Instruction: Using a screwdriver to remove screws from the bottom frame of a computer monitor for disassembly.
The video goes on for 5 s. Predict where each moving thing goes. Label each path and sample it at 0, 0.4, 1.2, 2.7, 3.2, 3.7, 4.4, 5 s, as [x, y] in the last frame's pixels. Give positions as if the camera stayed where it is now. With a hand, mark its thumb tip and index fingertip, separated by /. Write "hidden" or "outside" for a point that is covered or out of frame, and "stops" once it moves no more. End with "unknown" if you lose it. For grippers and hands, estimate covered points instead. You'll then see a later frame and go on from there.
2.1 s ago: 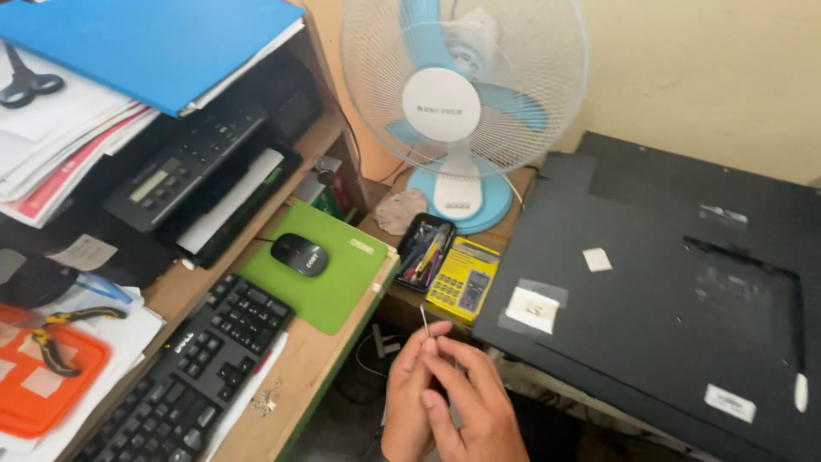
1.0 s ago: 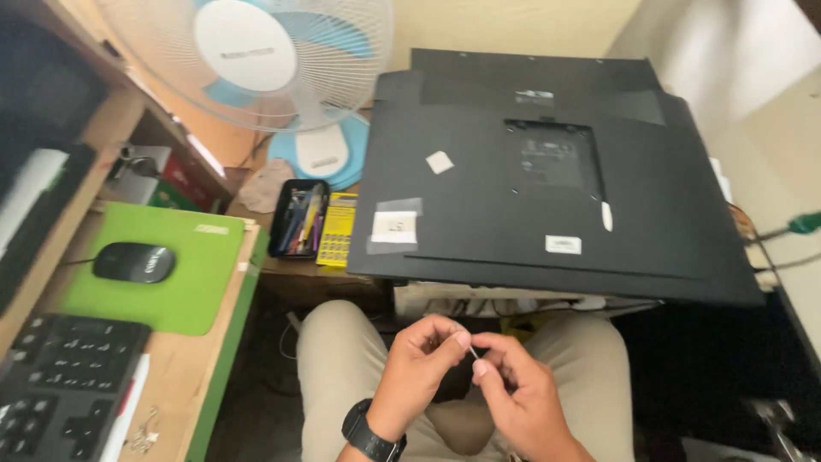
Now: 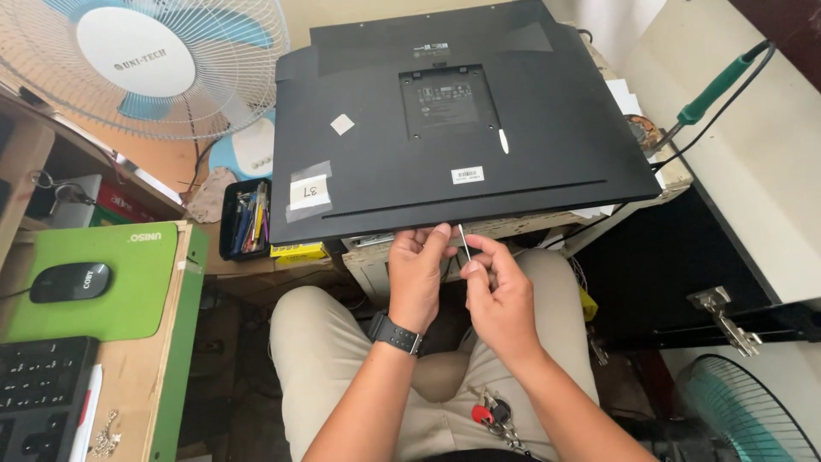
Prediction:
thin metal screwdriver: [464, 244] [465, 239] hidden hidden hidden [479, 282] [465, 249] [454, 249]
left hand: [447, 228]/[444, 220] [448, 227]/[441, 214] [453, 224]/[437, 199] [446, 221]/[440, 205] [454, 233]/[439, 210] [444, 233]/[437, 225] [413, 237]/[403, 236] [399, 239]/[388, 237]
right hand: [476, 266]/[467, 241] [478, 261]/[468, 234] [478, 230]/[463, 234] [461, 243]/[465, 237] [476, 225]/[489, 239] [495, 294]/[481, 277] [473, 263]/[463, 243] [464, 261]/[453, 239]

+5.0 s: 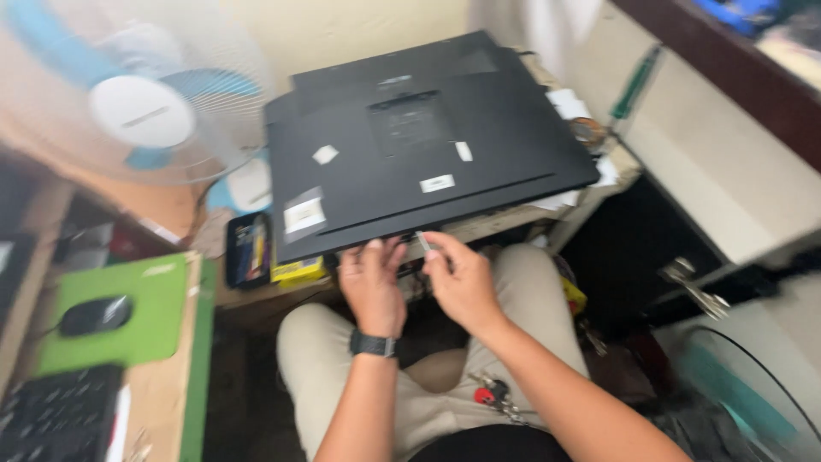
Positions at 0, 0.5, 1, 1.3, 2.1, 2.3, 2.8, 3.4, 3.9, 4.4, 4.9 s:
thin metal screwdriver: [425, 244] [408, 245] [404, 246] [420, 237] [417, 229] [416, 230] hidden hidden hidden hidden [446, 254]
left hand: [378, 242]/[369, 242] [381, 243]/[373, 242] [382, 245]/[369, 243] [402, 238]/[387, 229] [403, 234]/[387, 221] [406, 233]/[389, 218] [403, 229]/[377, 211] [402, 232]/[379, 213] [408, 231]/[382, 213] [410, 238]/[383, 221] [385, 244]/[375, 237]
right hand: [434, 253]/[423, 235] [421, 256]/[409, 240] [413, 257]/[409, 250] [427, 245]/[420, 238] [424, 245]/[417, 235] [425, 246]/[415, 238] [430, 242]/[418, 242] [425, 237]/[415, 234] [429, 245]/[416, 240] [426, 233]/[425, 230] [456, 267]/[447, 254]

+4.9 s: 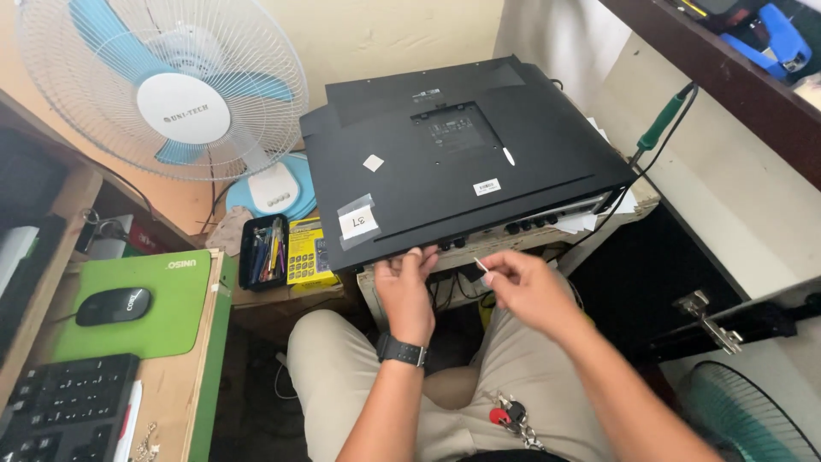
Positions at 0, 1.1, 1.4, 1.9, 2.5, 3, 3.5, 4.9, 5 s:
thin metal screwdriver: [481, 266] [528, 193] hidden hidden hidden hidden hidden [445, 261] [438, 273]
left hand: [419, 252]/[408, 244] [392, 264]/[335, 262] [406, 267]/[351, 266] [407, 265]/[348, 264] [406, 267]/[347, 265] [407, 265]/[348, 265] [407, 268]/[352, 269] [408, 264]/[352, 260] [406, 267]/[352, 261]
right hand: [491, 279]/[482, 266] [503, 202]/[521, 174] [482, 248]/[472, 220] [453, 278]/[444, 246] [454, 271]/[445, 245] [458, 265]/[443, 243] [462, 248]/[451, 244] [456, 270]/[444, 257] [449, 286]/[436, 267]

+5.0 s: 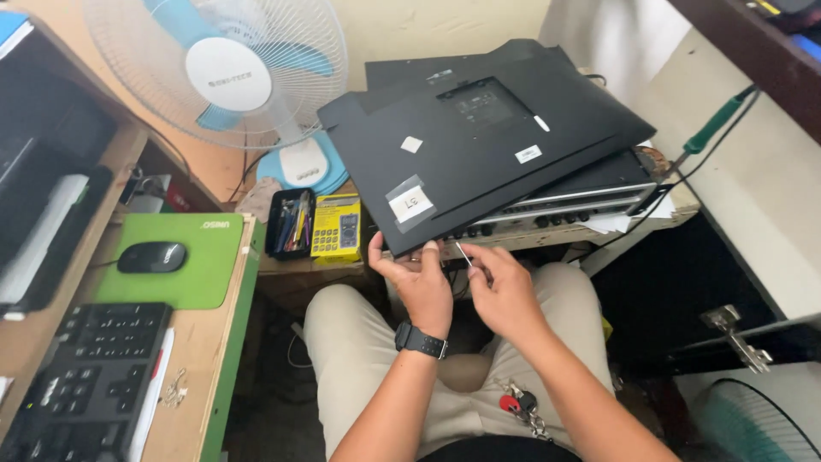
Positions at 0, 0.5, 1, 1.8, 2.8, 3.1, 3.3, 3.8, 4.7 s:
thin metal screwdriver: [463, 254] [443, 252] [440, 251] [437, 245] hidden hidden hidden [437, 242] [425, 251]
left hand: [431, 246]/[379, 235] [416, 250]/[376, 232] [413, 252]/[377, 231] [412, 252]/[380, 234] [413, 251]/[384, 231] [412, 251]/[384, 232] [413, 252]/[385, 232] [416, 252]/[384, 231] [408, 252]/[384, 230]
right hand: [473, 268]/[461, 248] [452, 269]/[441, 244] [450, 265]/[440, 244] [448, 260]/[438, 244] [444, 238]/[443, 231] [448, 226]/[445, 220] [447, 235]/[445, 226] [454, 257]/[444, 250] [433, 263]/[421, 252]

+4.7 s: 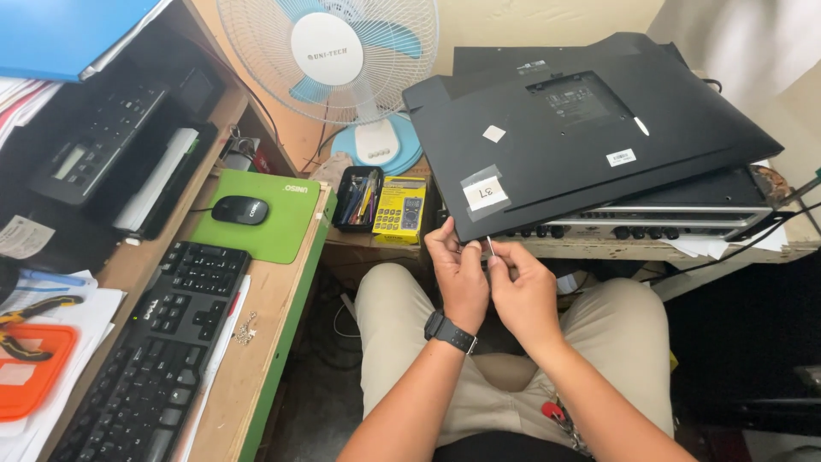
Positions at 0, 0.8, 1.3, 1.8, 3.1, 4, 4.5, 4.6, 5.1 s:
black computer monitor: [584, 126] [584, 128] [578, 127] [576, 129] [569, 142] [580, 143] [584, 134] [581, 127] [577, 122]
thin metal screwdriver: [490, 246] hidden hidden [482, 227] [536, 250] [575, 255] [595, 258] [602, 248] [625, 243]
left hand: [471, 245]/[451, 220] [473, 243]/[455, 219] [475, 249]/[453, 221] [461, 250]/[455, 223] [477, 267]/[468, 244] [418, 113]/[392, 100] [414, 126]/[398, 115] [414, 132]/[395, 122] [370, 137]/[398, 145]
right hand: [496, 260]/[485, 247] [508, 232]/[510, 231] [512, 240]/[503, 241] [473, 239]/[468, 233] [508, 253]/[510, 228] [550, 253]/[593, 225] [565, 250]/[612, 222] [573, 242]/[615, 214] [594, 229]/[622, 220]

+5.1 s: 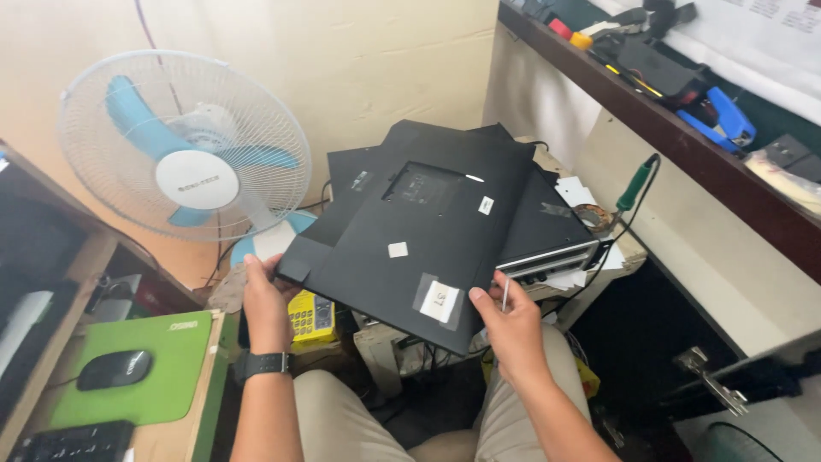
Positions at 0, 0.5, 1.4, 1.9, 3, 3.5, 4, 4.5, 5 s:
black computer monitor: [430, 212] [424, 204] [439, 203] [461, 200] [437, 204] stops
thin metal screwdriver: [505, 295] [534, 248] [538, 244] hidden [524, 321] [530, 323] [535, 325] [540, 327] [529, 323]
left hand: [253, 258]/[286, 256] [260, 281]/[297, 269] [294, 294]/[320, 285] [475, 338]/[478, 331] [515, 318]/[501, 301] [515, 306]/[503, 296] [517, 307]/[505, 297] [508, 304]/[490, 287] [517, 301]/[495, 284]
right hand: [476, 291]/[498, 275] [503, 249]/[520, 239] [523, 251]/[522, 241] [546, 330]/[531, 308] [530, 333]/[529, 329] [530, 311]/[526, 310] [526, 309]/[527, 308] [544, 341]/[534, 316] [532, 344]/[531, 312]

